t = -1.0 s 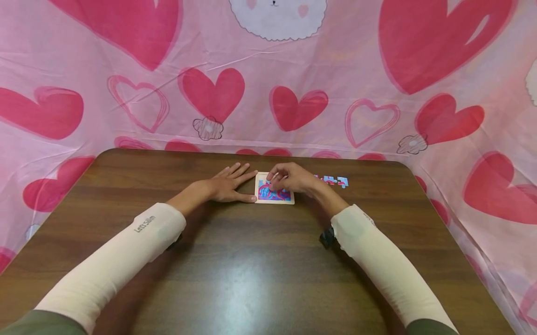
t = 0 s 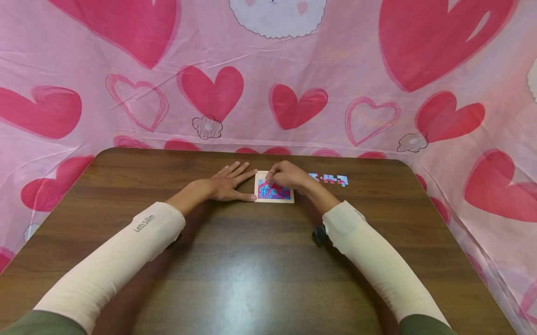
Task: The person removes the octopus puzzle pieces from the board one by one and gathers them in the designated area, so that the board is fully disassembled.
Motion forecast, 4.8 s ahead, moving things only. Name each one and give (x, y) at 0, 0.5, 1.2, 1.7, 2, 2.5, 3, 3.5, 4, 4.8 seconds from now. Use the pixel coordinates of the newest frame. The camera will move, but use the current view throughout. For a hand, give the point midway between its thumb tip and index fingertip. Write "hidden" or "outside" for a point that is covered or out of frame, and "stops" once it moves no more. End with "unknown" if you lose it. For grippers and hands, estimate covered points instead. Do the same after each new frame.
light blue and pink edge puzzle piece: (265, 185) (266, 185) (269, 185) (277, 181) (286, 185) (298, 187) (312, 191) (316, 189) stops
right hand: (268, 182) (268, 182) (273, 179) (283, 178) (289, 181) (302, 184) (315, 189) (320, 187) stops

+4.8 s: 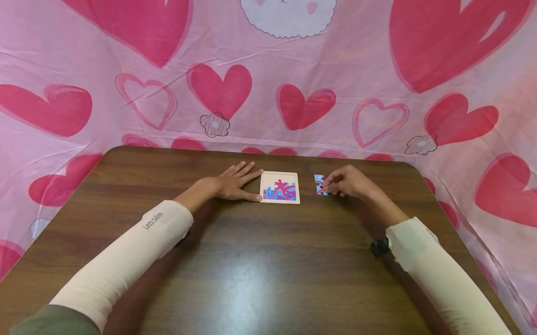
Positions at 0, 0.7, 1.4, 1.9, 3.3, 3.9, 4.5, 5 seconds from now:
right hand: (326, 189) (316, 185) (293, 186) (283, 189) (283, 189) (284, 183) (286, 182) (291, 184)

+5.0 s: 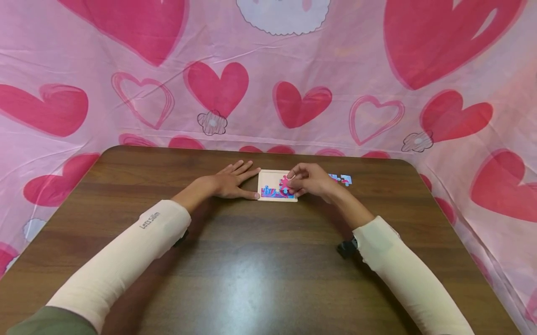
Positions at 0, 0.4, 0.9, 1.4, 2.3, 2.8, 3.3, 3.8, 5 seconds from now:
pink octopus center puzzle piece: (285, 183) (293, 183) (310, 186) (323, 187) (335, 188) (334, 188) (334, 188) (333, 192) (333, 192)
right hand: (288, 182) (297, 182) (314, 183) (328, 184) (339, 187) (339, 187) (334, 184) (319, 182) (290, 187)

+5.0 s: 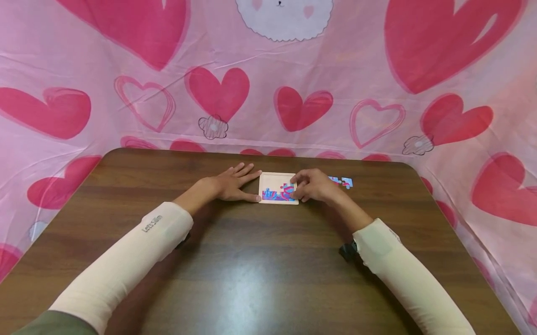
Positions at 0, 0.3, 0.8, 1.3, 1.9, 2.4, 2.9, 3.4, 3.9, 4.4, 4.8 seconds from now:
pink and blue edge puzzle piece: (289, 187) (289, 187) (288, 187) (289, 187) (288, 188) (290, 186) (301, 187) (315, 187) (333, 186) (346, 190) (350, 191)
right hand: (291, 190) (291, 191) (291, 190) (292, 189) (290, 194) (292, 190) (303, 187) (318, 185) (337, 185) (352, 186) (357, 190)

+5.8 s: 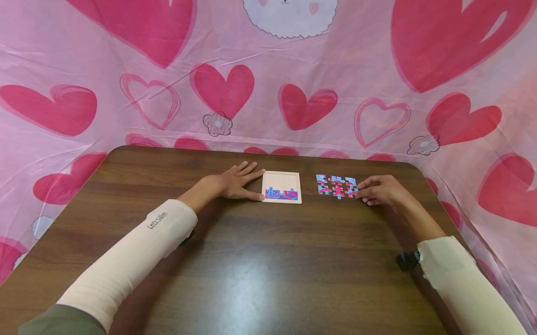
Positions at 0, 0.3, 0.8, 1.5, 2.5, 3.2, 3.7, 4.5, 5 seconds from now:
right hand: (358, 192) (359, 192) (354, 185) (325, 182) (291, 189) (279, 190) stops

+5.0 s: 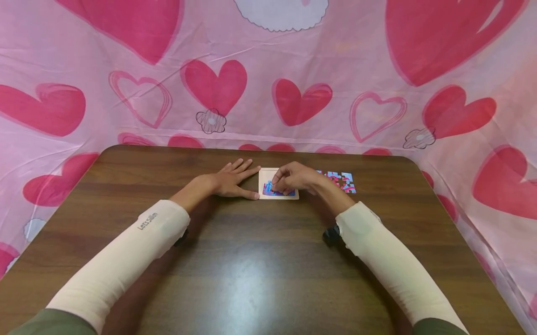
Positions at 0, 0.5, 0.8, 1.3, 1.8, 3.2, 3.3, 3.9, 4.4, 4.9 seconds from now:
blue and purple corner puzzle piece: (268, 189) (270, 189) (273, 188) (285, 187) (302, 191) (324, 198) stops
right hand: (273, 188) (275, 188) (276, 186) (290, 186) (305, 188) (328, 198) (328, 197) (328, 197) (324, 192) (310, 190)

